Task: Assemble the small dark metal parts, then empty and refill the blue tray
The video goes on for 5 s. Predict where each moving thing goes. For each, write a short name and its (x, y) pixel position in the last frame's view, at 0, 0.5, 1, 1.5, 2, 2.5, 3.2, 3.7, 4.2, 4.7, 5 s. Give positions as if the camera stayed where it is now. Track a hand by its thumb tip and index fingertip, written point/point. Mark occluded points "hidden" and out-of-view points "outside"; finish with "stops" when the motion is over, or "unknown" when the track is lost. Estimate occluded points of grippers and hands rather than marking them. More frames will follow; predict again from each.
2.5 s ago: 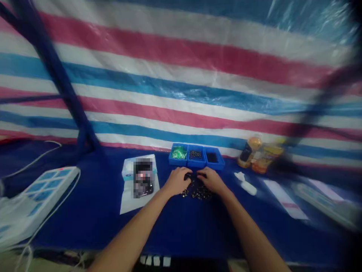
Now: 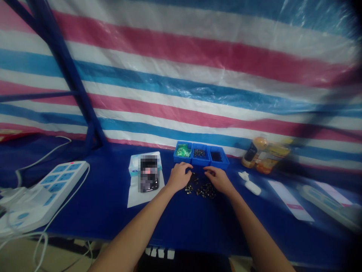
left hand: (189, 171)/(194, 169) (192, 173)/(195, 171) (199, 172)/(201, 172) (199, 170)/(200, 171) (199, 170)/(199, 172) (202, 175)/(202, 174) (198, 169)/(199, 172) (189, 170)/(192, 169) (200, 174)/(201, 171) stops
right hand: (205, 172)/(203, 168) (201, 174)/(200, 175) (201, 172)/(199, 173) (203, 169)/(202, 169) (221, 159)/(217, 160) (202, 171)/(204, 178) (218, 161)/(215, 162) (202, 169)/(200, 171) (201, 169)/(201, 170) (202, 168)/(202, 168) (202, 168)/(202, 171)

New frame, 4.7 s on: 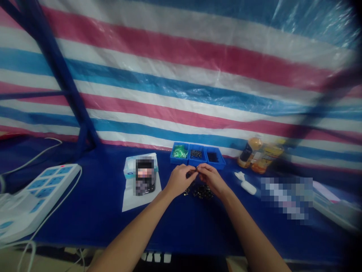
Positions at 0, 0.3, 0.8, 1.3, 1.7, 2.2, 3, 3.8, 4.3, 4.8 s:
small dark metal part: hidden hidden hidden hidden hidden hidden (199, 170) (206, 165) (227, 142) (205, 165)
left hand: (197, 173)/(198, 172) (197, 174)/(198, 173) (195, 168)/(196, 172) (185, 172)/(190, 171) (188, 174)/(192, 173) (179, 163)/(175, 162) (189, 171)/(192, 168) (194, 177)/(193, 170) (201, 180)/(198, 172) (197, 179)/(196, 174)
right hand: (199, 169)/(199, 169) (199, 169)/(199, 173) (215, 160)/(215, 164) (195, 176)/(193, 175) (194, 174)/(192, 175) (198, 175)/(195, 173) (200, 169)/(201, 171) (206, 164)/(206, 167) (229, 137)/(228, 144) (205, 162)/(205, 170)

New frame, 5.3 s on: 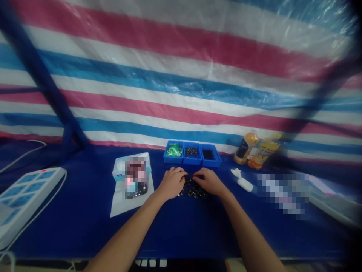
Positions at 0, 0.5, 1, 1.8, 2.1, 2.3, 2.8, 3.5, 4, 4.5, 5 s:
pile of small dark metal parts: (194, 191) (188, 192) (187, 190) (184, 193) (189, 196) stops
left hand: (184, 177)/(189, 175) (183, 178)/(189, 175) (183, 178)/(190, 172) (183, 177)/(190, 171) (183, 174)/(188, 171) (182, 174)/(185, 173) (192, 172)/(190, 167) (190, 170)/(189, 168) (190, 170)/(189, 168) (188, 169)/(186, 166) (189, 169)/(187, 167)
right hand: (194, 178)/(192, 178) (188, 178)/(187, 179) (190, 177)/(188, 178) (191, 178)/(189, 177) (191, 176)/(190, 177) (193, 172)/(191, 174) (191, 166)/(189, 168) (191, 168)/(190, 169) (190, 168)/(190, 171) (190, 169)/(189, 171) (189, 172)/(189, 173)

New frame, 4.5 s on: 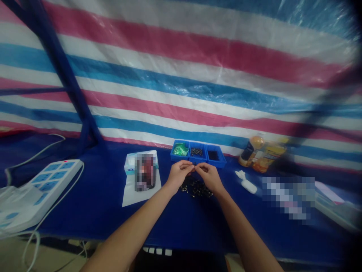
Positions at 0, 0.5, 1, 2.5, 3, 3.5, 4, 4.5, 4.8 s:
right hand: (196, 167)/(195, 169) (195, 170)/(195, 171) (195, 168)/(196, 167) (201, 164)/(200, 165) (195, 170)/(193, 169) (196, 168)/(194, 171) (214, 156)/(211, 161) (197, 166)/(198, 173) (196, 168)/(196, 173)

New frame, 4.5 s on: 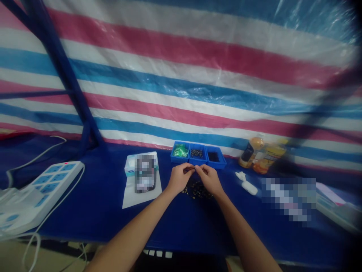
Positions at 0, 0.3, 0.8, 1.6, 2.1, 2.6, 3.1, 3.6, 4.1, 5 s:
left hand: (195, 170)/(196, 169) (196, 172)/(197, 165) (195, 170)/(196, 169) (189, 176)/(190, 174) (192, 178)/(192, 176) (192, 178)/(191, 175) (192, 177)/(191, 175) (189, 178)/(191, 178) (188, 176)/(190, 177) (194, 168)/(195, 165)
right hand: (197, 167)/(198, 175) (196, 169)/(196, 175) (213, 159)/(212, 161) (196, 178)/(195, 178) (202, 168)/(199, 165) (207, 163)/(209, 171) (215, 159)/(214, 163) (200, 171)/(199, 173) (196, 174)/(194, 175) (194, 173)/(191, 172)

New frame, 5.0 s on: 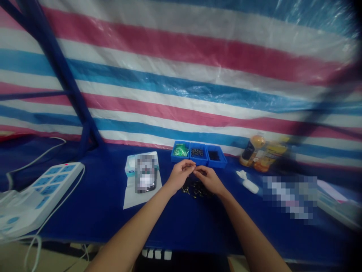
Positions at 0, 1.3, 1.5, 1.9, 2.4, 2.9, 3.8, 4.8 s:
left hand: (195, 167)/(195, 165) (184, 164)/(187, 163) (185, 170)/(188, 169) (188, 177)/(191, 176) (193, 172)/(195, 171) (194, 169)/(196, 169) (188, 169)/(191, 169) (188, 176)/(188, 175)
right hand: (195, 172)/(191, 171) (212, 161)/(211, 161) (200, 174)/(198, 173) (195, 179)/(193, 178) (196, 172)/(195, 172) (199, 168)/(198, 173) (212, 160)/(209, 161) (198, 158)/(197, 153)

